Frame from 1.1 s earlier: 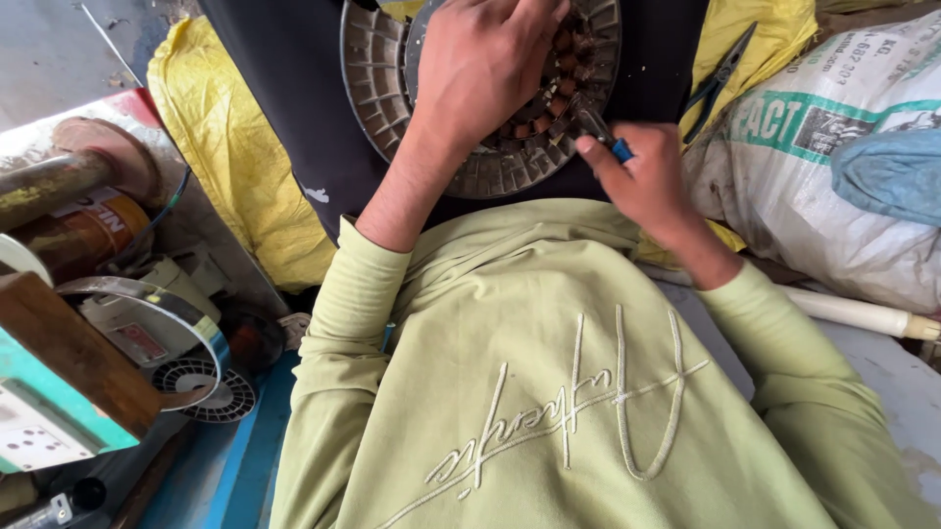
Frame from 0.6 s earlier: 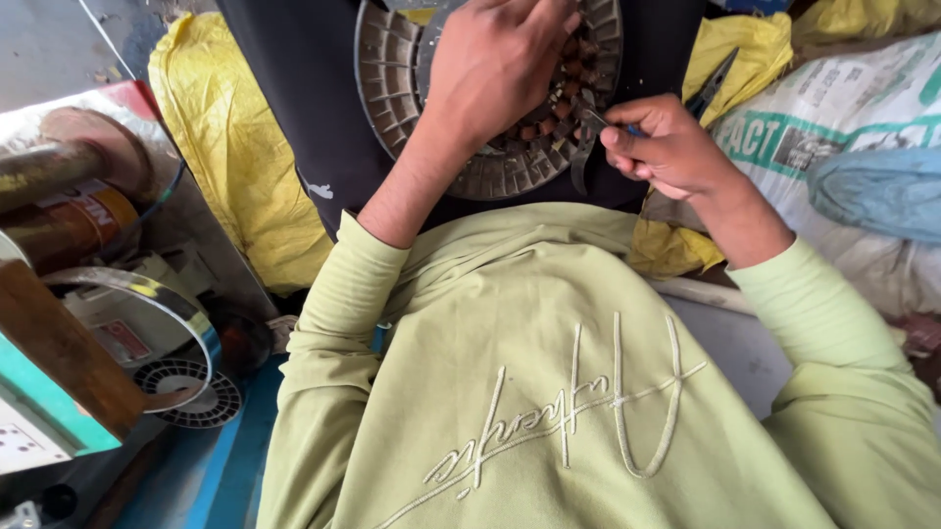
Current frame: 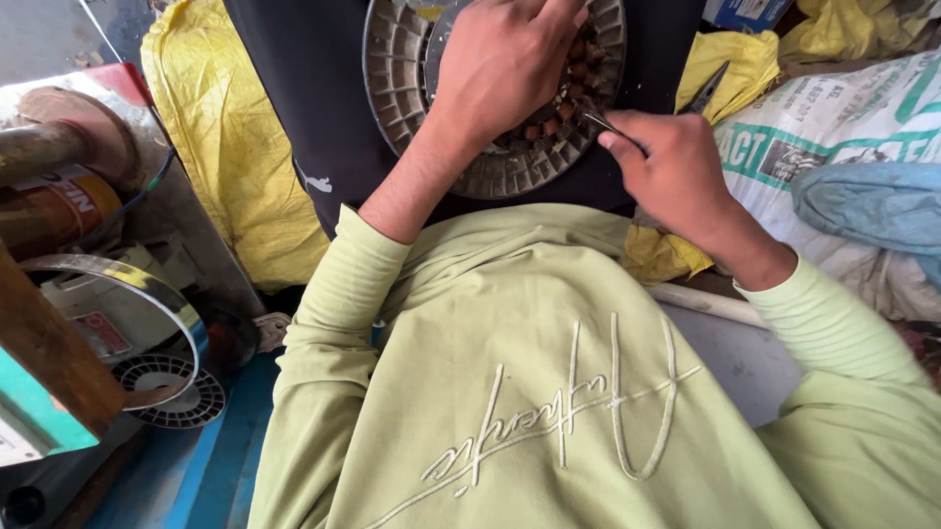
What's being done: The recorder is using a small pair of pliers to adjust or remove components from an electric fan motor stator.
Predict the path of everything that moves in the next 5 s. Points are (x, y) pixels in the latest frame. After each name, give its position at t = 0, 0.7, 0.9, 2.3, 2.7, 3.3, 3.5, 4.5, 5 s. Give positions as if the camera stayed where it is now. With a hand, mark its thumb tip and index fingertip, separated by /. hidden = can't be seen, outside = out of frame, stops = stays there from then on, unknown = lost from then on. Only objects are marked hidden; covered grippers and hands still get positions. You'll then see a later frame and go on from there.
small blue-handled cutting pliers: (615, 132) (617, 110) (618, 121) (624, 127) (620, 130) (620, 139) (619, 141) (622, 136) (618, 111)
right hand: (607, 134)/(606, 114) (608, 119)/(611, 100) (602, 123)/(606, 112) (615, 132)/(603, 133) (612, 140)/(595, 139) (614, 153)/(612, 119) (617, 154)/(612, 138) (612, 140)/(620, 124) (615, 114)/(608, 115)

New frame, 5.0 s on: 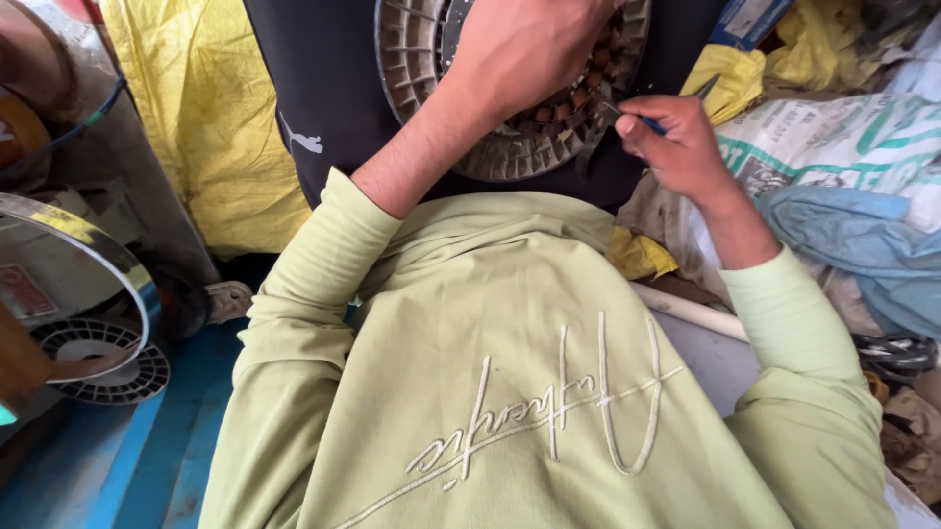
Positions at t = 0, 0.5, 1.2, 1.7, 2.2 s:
small blue-handled cutting pliers: (619, 118) (609, 104) (611, 122) (637, 142) (615, 143)
fan motor stator in round ribbed metal housing: (513, 47) (510, 44) (516, 55) (525, 51) (536, 46)
right hand: (617, 120)/(607, 120) (618, 113)/(622, 101) (626, 115)/(626, 137) (640, 148)/(641, 134) (621, 145)/(617, 138)

